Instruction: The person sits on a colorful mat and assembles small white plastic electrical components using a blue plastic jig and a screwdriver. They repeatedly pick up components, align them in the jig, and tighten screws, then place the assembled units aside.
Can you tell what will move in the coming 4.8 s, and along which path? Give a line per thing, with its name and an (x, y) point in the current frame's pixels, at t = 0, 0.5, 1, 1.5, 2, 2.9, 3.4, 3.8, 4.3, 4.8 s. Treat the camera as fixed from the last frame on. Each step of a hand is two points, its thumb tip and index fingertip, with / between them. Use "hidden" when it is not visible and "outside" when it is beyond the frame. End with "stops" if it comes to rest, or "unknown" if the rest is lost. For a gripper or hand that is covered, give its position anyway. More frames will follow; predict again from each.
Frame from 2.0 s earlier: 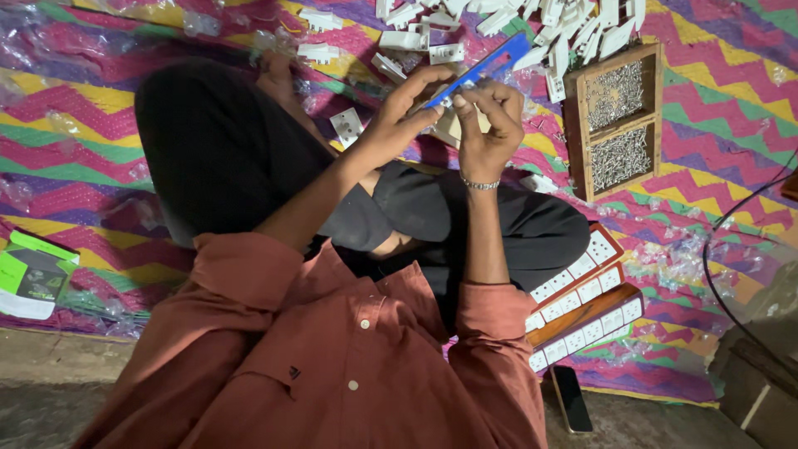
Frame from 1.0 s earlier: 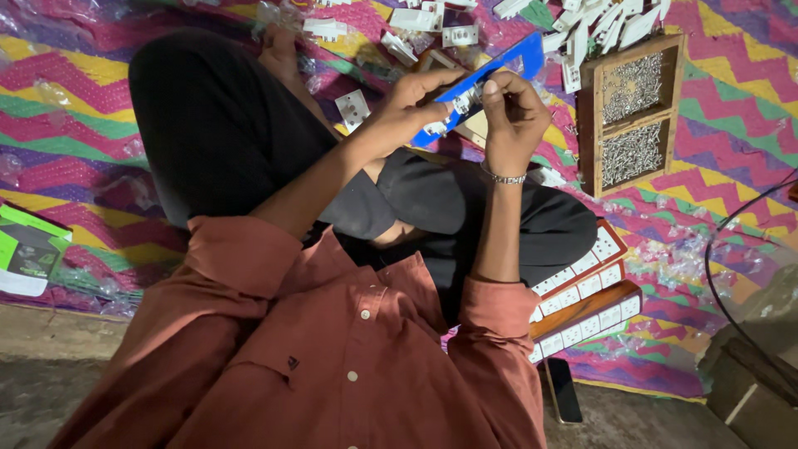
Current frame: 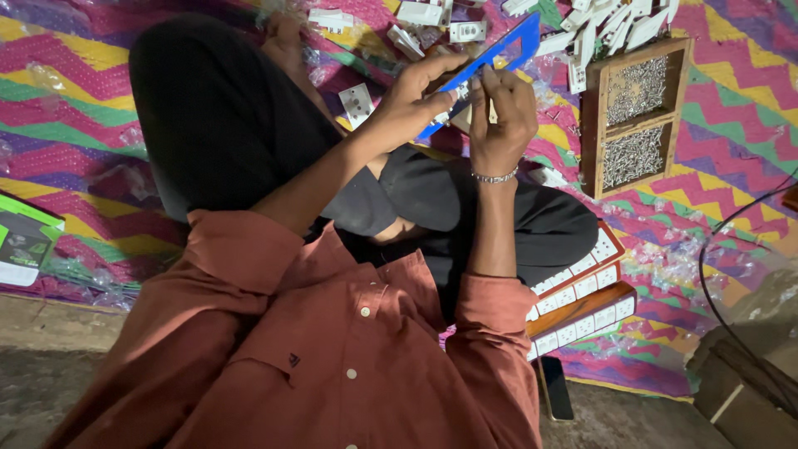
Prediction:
blue switchboard faceplate: (480, 72) (485, 70) (484, 70) (479, 67) (475, 61) (475, 56) (472, 58) (468, 63) (466, 68) (472, 73)
left hand: (456, 96)/(468, 58) (457, 98)/(471, 61) (457, 98)/(469, 63) (447, 97)/(464, 60) (448, 94)/(462, 58) (447, 94)/(460, 58) (449, 94)/(460, 56) (445, 92)/(460, 54) (438, 93)/(463, 57) (449, 122)/(461, 43)
right hand: (478, 81)/(487, 68) (479, 82)/(491, 79) (480, 81)/(489, 83) (481, 73)/(483, 77) (477, 72)/(486, 62) (489, 72)/(489, 63) (473, 72)/(480, 73) (475, 70)/(483, 64) (500, 73)/(503, 58) (505, 73)/(503, 50)

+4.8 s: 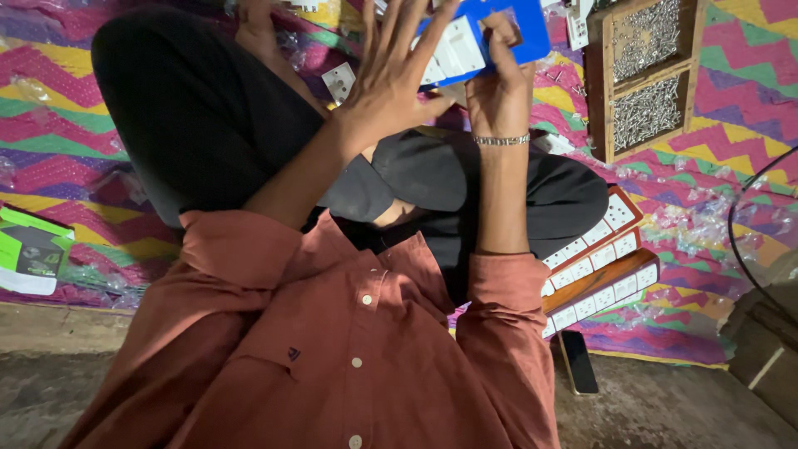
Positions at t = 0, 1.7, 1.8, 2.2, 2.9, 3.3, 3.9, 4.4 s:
blue switchboard faceplate: (464, 40) outside outside (449, 19) (418, 11) (406, 6) (431, 16) (431, 17)
white five-pin socket module: hidden hidden outside (532, 12) outside outside outside outside
left hand: (445, 95)/(448, 8) (427, 38)/outside (431, 39)/outside (431, 71)/outside (416, 64)/outside (417, 55)/outside (423, 62)/outside (423, 64)/outside
right hand: (499, 36)/(495, 11) outside outside (532, 31)/(534, 16) (588, 23)/(591, 25) (615, 44)/(619, 42) (434, 61)/(441, 63) (437, 60)/(450, 57)

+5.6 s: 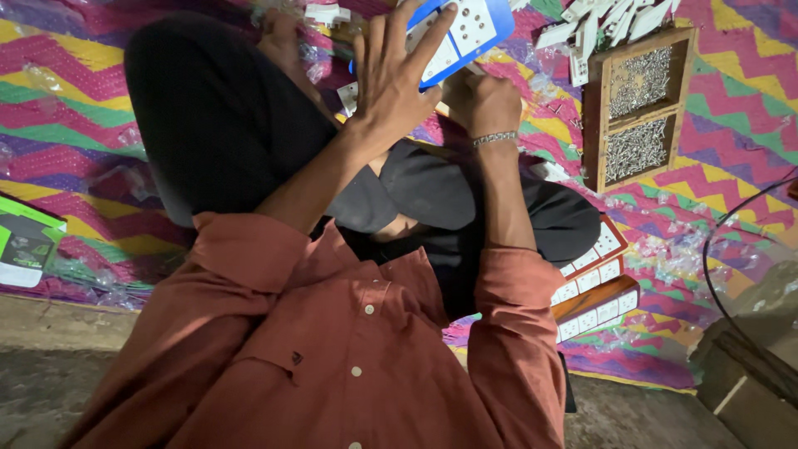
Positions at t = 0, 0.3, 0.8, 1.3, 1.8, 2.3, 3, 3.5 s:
blue switchboard faceplate: (440, 44) (440, 44) (442, 47) (445, 65) (445, 75) stops
white five-pin socket module: (471, 25) (472, 25) (475, 30) (482, 54) (481, 72) (483, 72) (481, 69) (480, 78)
left hand: (432, 84)/(449, 7) (434, 88)/(452, 11) (432, 91)/(457, 18) (435, 102)/(469, 42) (435, 106)/(471, 58) (432, 102)/(474, 56) (432, 95)/(468, 56) (433, 94)/(471, 59)
right hand: (459, 89)/(466, 78) (465, 88)/(468, 84) (505, 71)/(507, 70) (498, 59)/(499, 58) (478, 58)/(490, 55) (496, 57)/(504, 60) (479, 53)/(509, 38) (482, 53)/(508, 33)

